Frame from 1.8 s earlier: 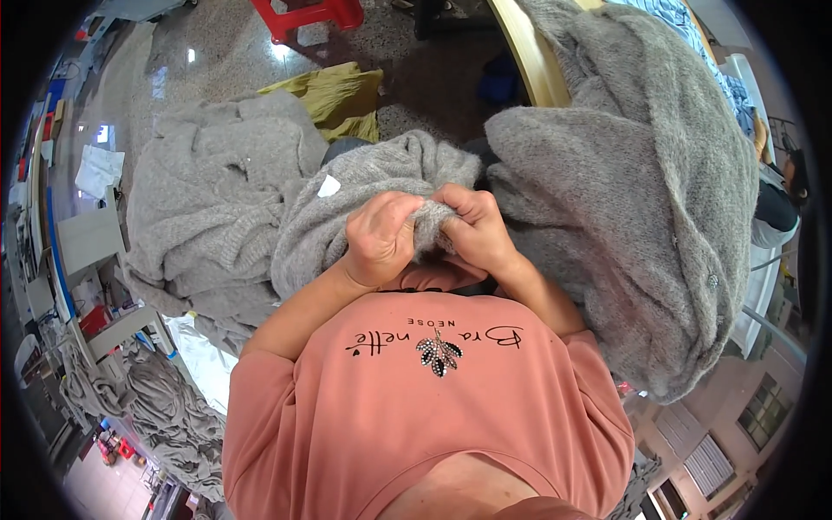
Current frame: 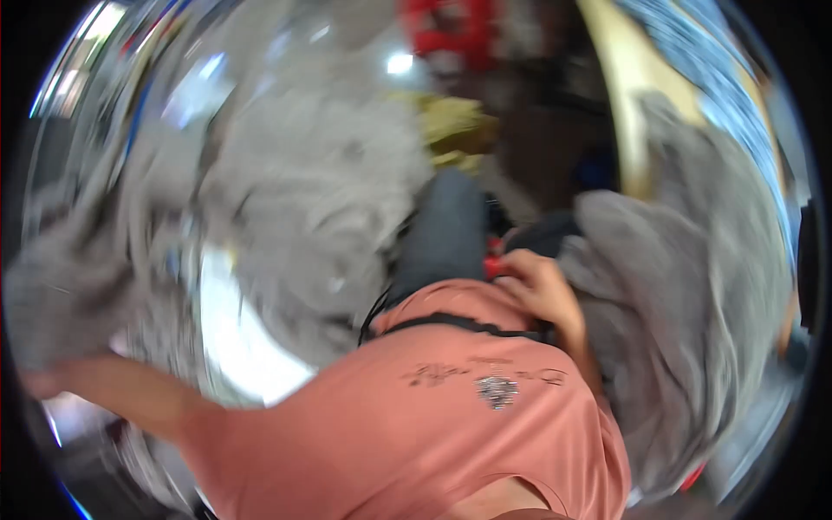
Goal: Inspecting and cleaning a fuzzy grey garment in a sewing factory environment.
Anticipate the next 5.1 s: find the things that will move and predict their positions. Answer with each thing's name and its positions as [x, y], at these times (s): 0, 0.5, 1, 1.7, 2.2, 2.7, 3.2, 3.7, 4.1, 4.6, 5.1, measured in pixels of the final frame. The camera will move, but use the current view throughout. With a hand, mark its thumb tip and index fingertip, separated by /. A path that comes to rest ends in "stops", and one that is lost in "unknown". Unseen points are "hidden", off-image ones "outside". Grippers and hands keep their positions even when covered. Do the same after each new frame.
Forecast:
fuzzy grey knit garment: [676, 318] [676, 318] [664, 321] [476, 257] [539, 228] [354, 190] [468, 255] [448, 236] [449, 234] [453, 228] [446, 219]
left hand: [42, 389]/[40, 360] [590, 265]/[619, 252] [763, 262]/[775, 229] [42, 227]/[40, 224] [525, 115]/[526, 105] unknown
right hand: [490, 286]/[489, 272] [518, 264]/[523, 262] [526, 292]/[531, 287] [481, 303]/[475, 297] [522, 271]/[513, 268] [530, 289]/[549, 242] [564, 315]/[593, 283] [512, 270]/[532, 262] [527, 258]/[537, 239] [495, 253]/[503, 259] [517, 254]/[525, 251]

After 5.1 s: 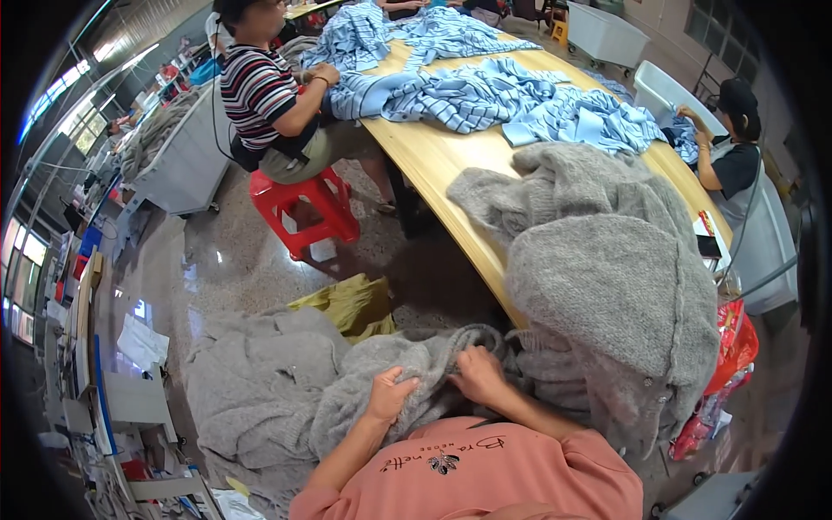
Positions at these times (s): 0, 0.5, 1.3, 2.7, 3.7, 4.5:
fuzzy grey knit garment: [397, 374] [393, 378] [461, 370] [400, 376] stops
right hand: [453, 374]/[459, 367] [467, 380]/[469, 373] [458, 401]/[470, 379] [462, 417]/[451, 409] [450, 396]/[445, 387] [445, 376]/[440, 367]

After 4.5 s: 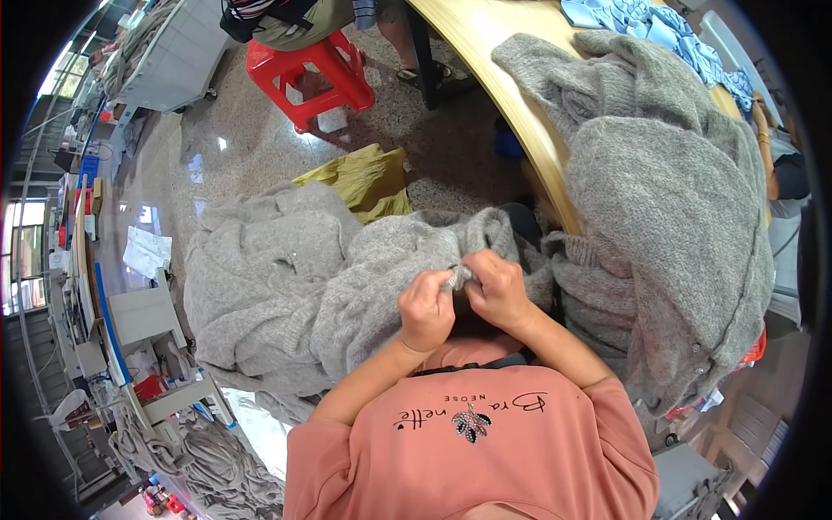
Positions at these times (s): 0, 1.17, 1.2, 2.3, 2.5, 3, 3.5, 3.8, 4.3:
fuzzy grey knit garment: [413, 270] [405, 274] [403, 273] [413, 266] [426, 264] [429, 255] [437, 246] [443, 255] [470, 254]
left hand: [443, 282]/[448, 276] [455, 266]/[454, 263] [455, 267]/[454, 264] [443, 300]/[443, 297] [448, 288]/[454, 283] [468, 289]/[469, 288] [453, 284]/[454, 279] [436, 274]/[437, 267] [462, 283]/[464, 275]
right hand: [475, 277]/[471, 266] [468, 288]/[476, 266] [468, 286]/[476, 268] [515, 284]/[505, 266] [509, 298]/[492, 282] [489, 318]/[471, 304] [477, 308]/[466, 298] [496, 278]/[491, 257] [490, 325]/[471, 322]

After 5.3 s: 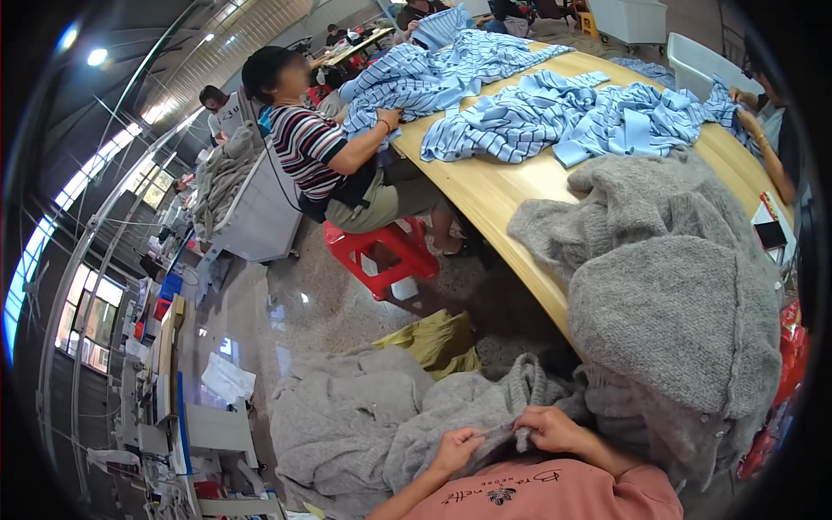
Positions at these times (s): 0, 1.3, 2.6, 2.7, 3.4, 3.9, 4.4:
fuzzy grey knit garment: [471, 413] [474, 404] [487, 404] [490, 400] [497, 399] [494, 402] [512, 396]
left hand: [481, 439]/[484, 437] [493, 420]/[494, 423] [495, 431]/[492, 428] [492, 433]/[489, 429] [493, 428]/[496, 422] [440, 393]/[445, 389] [496, 418]/[498, 414]
right hand: [531, 435]/[516, 431] [536, 417]/[524, 414] [502, 423]/[508, 421] [498, 426]/[502, 424] [494, 425]/[497, 420] [529, 409]/[524, 397] [510, 438]/[512, 435]

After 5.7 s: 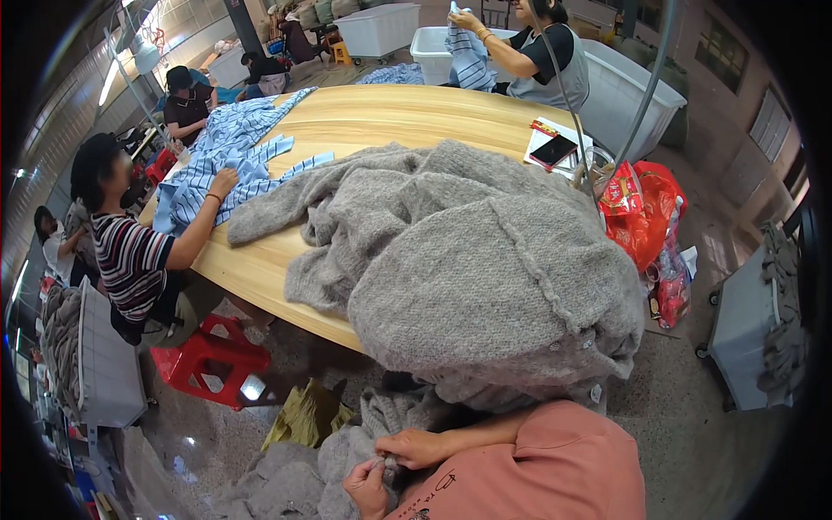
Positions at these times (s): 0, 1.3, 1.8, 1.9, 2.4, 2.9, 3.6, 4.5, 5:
fuzzy grey knit garment: [370, 439] [374, 432] [369, 434] [371, 431] [363, 452] [361, 465] [357, 455] [358, 468] [355, 469]
left hand: [382, 464]/[379, 461] [376, 460]/[377, 461] [380, 475]/[378, 471] [390, 465]/[389, 462] [399, 464]/[396, 463] [410, 465]/[411, 463] [402, 462]/[402, 460] stops
right hand: [395, 460]/[388, 457] [392, 455]/[392, 448] [414, 467]/[400, 461] [403, 472]/[393, 465] [397, 458]/[402, 456] [396, 463]/[402, 460] [399, 460]/[404, 457] stops

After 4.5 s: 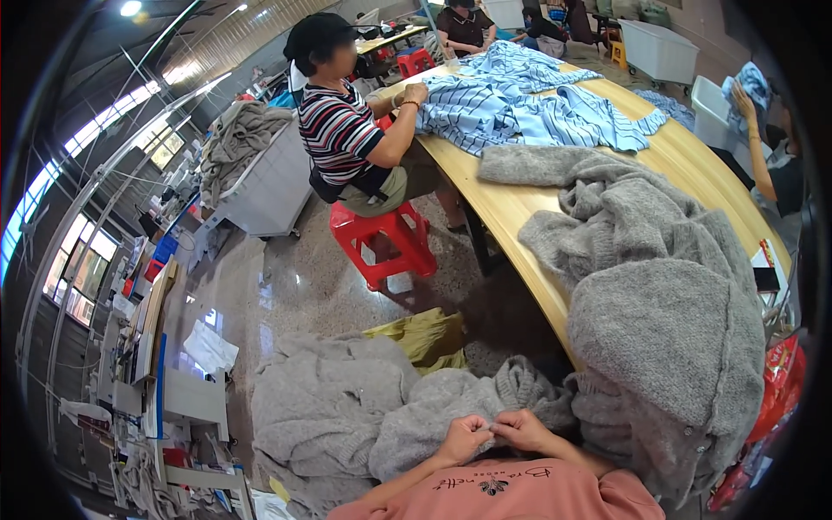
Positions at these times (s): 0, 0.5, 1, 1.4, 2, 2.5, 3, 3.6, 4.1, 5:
fuzzy grey knit garment: [458, 409] [455, 408] [460, 403] [464, 409] [465, 410] [466, 409] [476, 404] [463, 399] [458, 398] [454, 407]
left hand: [490, 432]/[490, 431] [495, 428]/[496, 428] [482, 410]/[487, 410] [459, 396]/[463, 396] [456, 396]/[457, 397] [447, 388]/[448, 386] [471, 385]/[472, 384] [509, 408]/[513, 406] [506, 409]/[512, 408] [502, 414]/[505, 411]
right hand: [493, 428]/[498, 432] [498, 424]/[502, 426] [503, 424]/[504, 417] [525, 416]/[517, 404] [534, 410]/[528, 405] [539, 415]/[531, 399] [546, 398]/[539, 381] [517, 415]/[511, 407] [517, 414]/[513, 410] [511, 421]/[507, 415]

